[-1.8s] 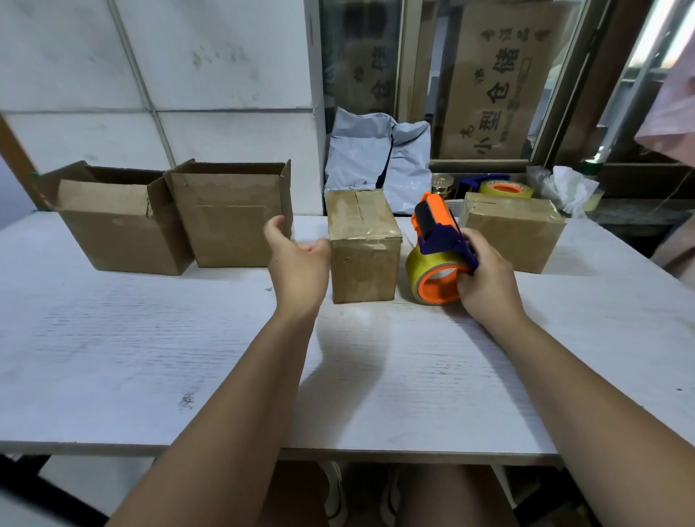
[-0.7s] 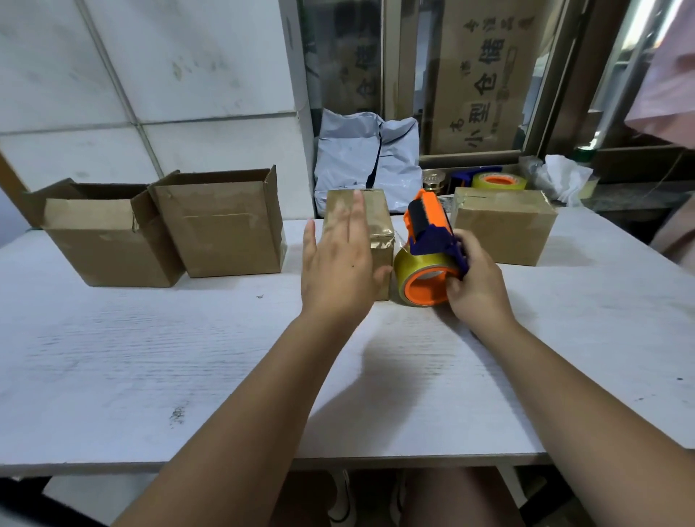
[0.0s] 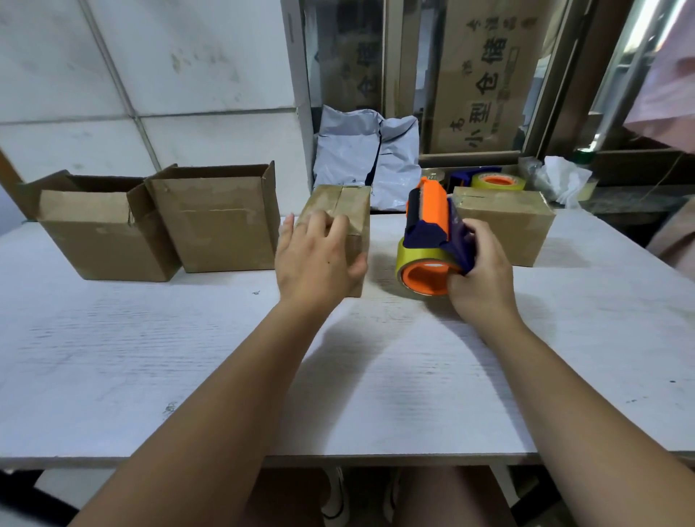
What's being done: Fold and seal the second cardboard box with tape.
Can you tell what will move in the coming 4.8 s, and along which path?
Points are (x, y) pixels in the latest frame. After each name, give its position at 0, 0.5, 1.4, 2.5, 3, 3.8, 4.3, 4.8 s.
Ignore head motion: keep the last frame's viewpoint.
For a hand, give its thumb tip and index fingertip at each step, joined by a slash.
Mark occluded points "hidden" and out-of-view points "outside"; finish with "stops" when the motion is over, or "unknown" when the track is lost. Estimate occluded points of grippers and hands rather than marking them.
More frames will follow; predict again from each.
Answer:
small taped cardboard box: (339, 235) (327, 231) (325, 226) (339, 228) (334, 227) (323, 238) (327, 253) (326, 250)
blue and orange tape dispenser: (432, 239) (421, 245) (410, 236) (430, 298) (448, 292) (460, 291) stops
left hand: (363, 248)/(341, 226) (350, 243)/(327, 224) (384, 258)/(366, 202) (372, 291)/(349, 270) (349, 277)/(338, 278) (273, 225)/(303, 223) (281, 246)/(289, 231) (279, 246)/(289, 227)
right hand: (454, 275)/(449, 229) (458, 249)/(444, 209) (426, 207)/(402, 193) (438, 290)/(431, 283) (458, 261)/(437, 257) (361, 252)/(347, 216) (373, 259)/(360, 239) (363, 263)/(359, 237)

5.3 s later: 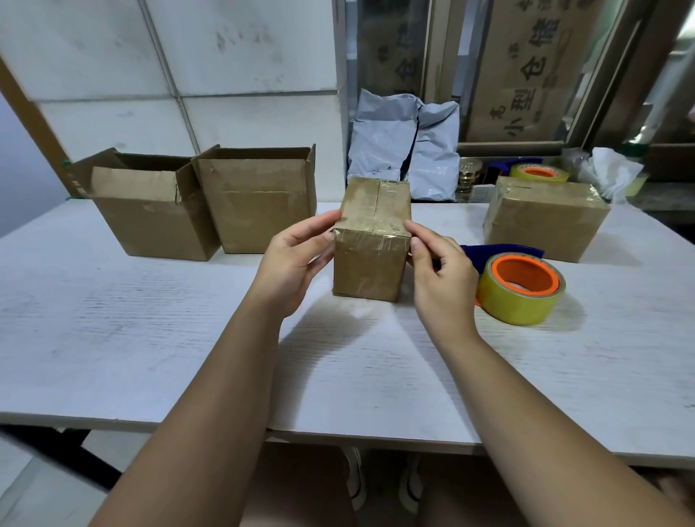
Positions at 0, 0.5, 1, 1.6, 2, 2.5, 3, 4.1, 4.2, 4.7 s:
left hand: (332, 236)/(341, 213) (335, 242)/(341, 220) (342, 246)/(338, 231) (342, 248)/(337, 234) (347, 255)/(340, 232) (346, 237)/(348, 229) (359, 234)/(341, 240) (385, 243)/(361, 227) (382, 239)/(361, 228) (348, 230)/(363, 221)
right hand: (416, 238)/(406, 216) (411, 242)/(403, 217) (405, 244)/(403, 219) (397, 244)/(401, 227) (395, 245)/(401, 230) (406, 260)/(402, 224) (397, 234)/(403, 237) (389, 242)/(397, 228) (388, 241)/(396, 228) (383, 240)/(400, 230)

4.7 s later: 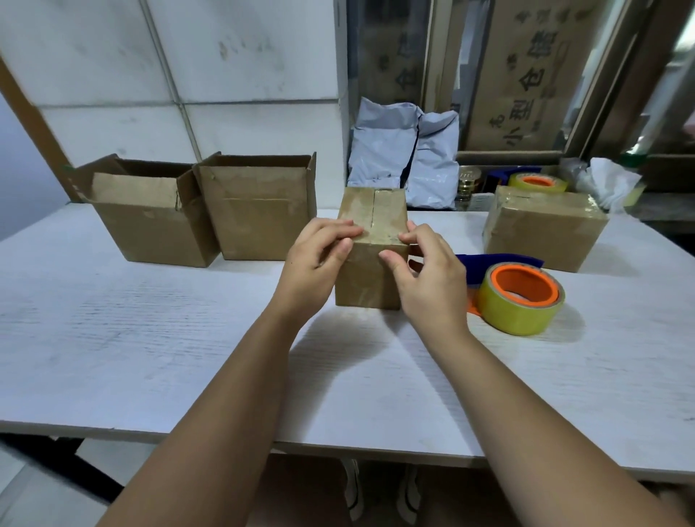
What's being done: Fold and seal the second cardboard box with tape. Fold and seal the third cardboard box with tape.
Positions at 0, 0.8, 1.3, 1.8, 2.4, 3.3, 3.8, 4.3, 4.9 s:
small taped cardboard box: (371, 246) (360, 247) (372, 258) (354, 258) (426, 163) (480, 220) (493, 220) (478, 219) (484, 219)
small taped cardboard box: (544, 227) (544, 227) (544, 227) (544, 227) (544, 227) (544, 227) (544, 227) (575, 222) (574, 223)
left hand: (348, 239)/(363, 230) (329, 209)/(310, 199) (329, 223)/(335, 229) (311, 191)/(306, 216) (388, 141)/(368, 131) (442, 191)/(436, 184) (422, 188)/(430, 199) (449, 229)/(423, 193) (452, 235)/(431, 193)
right hand: (383, 249)/(400, 239) (381, 300)/(387, 253) (382, 258)/(398, 241) (373, 271)/(408, 231) (450, 158)/(474, 117) (514, 200)/(519, 180) (596, 194)/(599, 187) (541, 220)/(569, 205) (552, 209)/(564, 203)

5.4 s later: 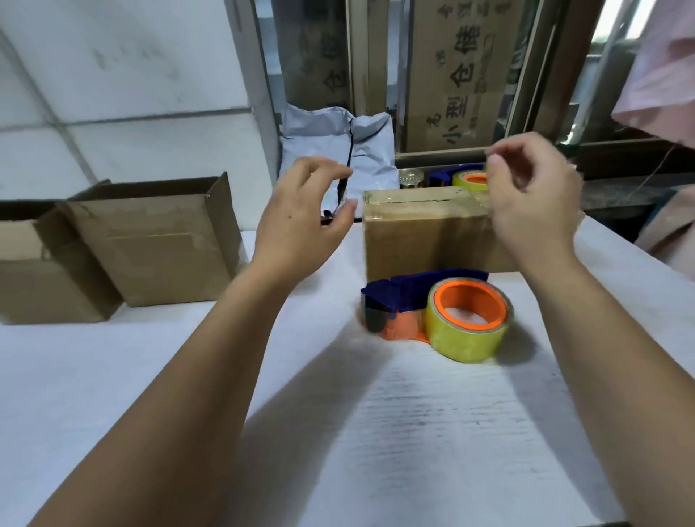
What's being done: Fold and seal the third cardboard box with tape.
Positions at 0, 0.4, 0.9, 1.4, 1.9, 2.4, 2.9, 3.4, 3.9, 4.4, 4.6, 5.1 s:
blue and orange tape dispenser: (443, 313) (443, 313) (443, 313) (443, 313) (443, 313) (443, 313) (443, 313) (443, 313) (443, 313) (443, 313) (443, 313) (441, 341)
brown cardboard box with flaps: (157, 241) (175, 244) (229, 282) (250, 329) (261, 320) (248, 320) (248, 328) (259, 319) (267, 332) (255, 337) (265, 339) (262, 339)
left hand: (351, 197)/(348, 169) (200, 222)/(164, 173) (237, 260)/(211, 270) (242, 241)/(263, 242) (188, 268)/(136, 189) (196, 270)/(214, 291) (175, 223)/(204, 253) (188, 280)/(155, 224) (189, 278)/(224, 267) (274, 292)/(281, 306) (283, 297)/(292, 307) (285, 294)/(291, 308)
right hand: (492, 155)/(483, 150) (271, 236)/(264, 227) (263, 172)/(253, 185) (322, 248)/(262, 239) (323, 249)/(271, 236) (280, 221)/(279, 195) (283, 232)/(291, 275) (290, 278)/(299, 213) (296, 274)/(288, 275) (445, 246)/(418, 231) (487, 292)/(443, 253) (449, 322)/(450, 306)

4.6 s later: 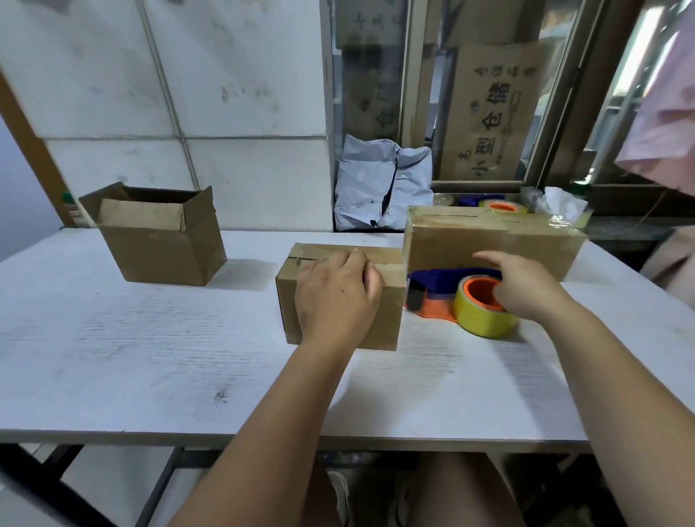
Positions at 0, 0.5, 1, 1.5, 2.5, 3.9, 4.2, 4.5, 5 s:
blue and orange tape dispenser: (465, 300) (468, 311) (486, 236) (465, 169) (415, 195) (437, 190) stops
brown cardboard box with flaps: (342, 297) (344, 295) (346, 292) (406, 284) (392, 283) stops
left hand: (365, 262)/(363, 276) (365, 261)/(362, 277) (367, 262)/(364, 276) (410, 245)/(425, 243) (358, 177)/(360, 171) (403, 257)/(370, 211) (394, 242)/(379, 209) (381, 237)/(376, 213) (376, 229)/(379, 224)
right hand: (505, 285)/(471, 254) (473, 307)/(474, 295) (480, 252)/(461, 257) (453, 200)/(458, 187) (428, 227)/(437, 178) (438, 207)/(451, 186) stops

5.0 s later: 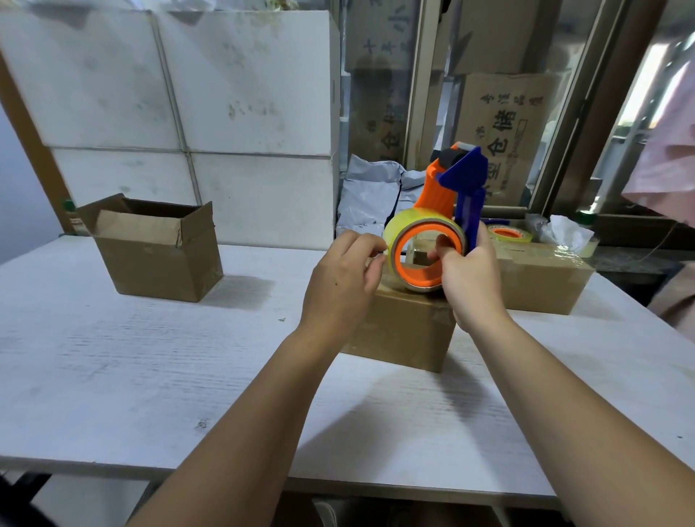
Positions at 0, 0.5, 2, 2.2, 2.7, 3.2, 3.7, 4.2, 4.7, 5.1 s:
blue and orange tape dispenser: (437, 221) (439, 221) (405, 223) (402, 222) (397, 217) (386, 225) (380, 237) (378, 240) (374, 242) (373, 243)
left hand: (375, 255)/(379, 250) (376, 249)/(375, 257) (364, 249)/(368, 248) (363, 247)/(367, 244) (343, 221)/(346, 222) (328, 233)/(327, 239) (329, 255)/(327, 262) (333, 262)/(325, 274) (332, 263)/(324, 277) (334, 262)/(332, 271)
right hand: (442, 235)/(455, 209) (443, 240)/(452, 215) (423, 263)/(431, 208) (425, 263)/(427, 209) (419, 256)/(423, 194) (411, 249)/(412, 210) (408, 238)/(410, 205) stops

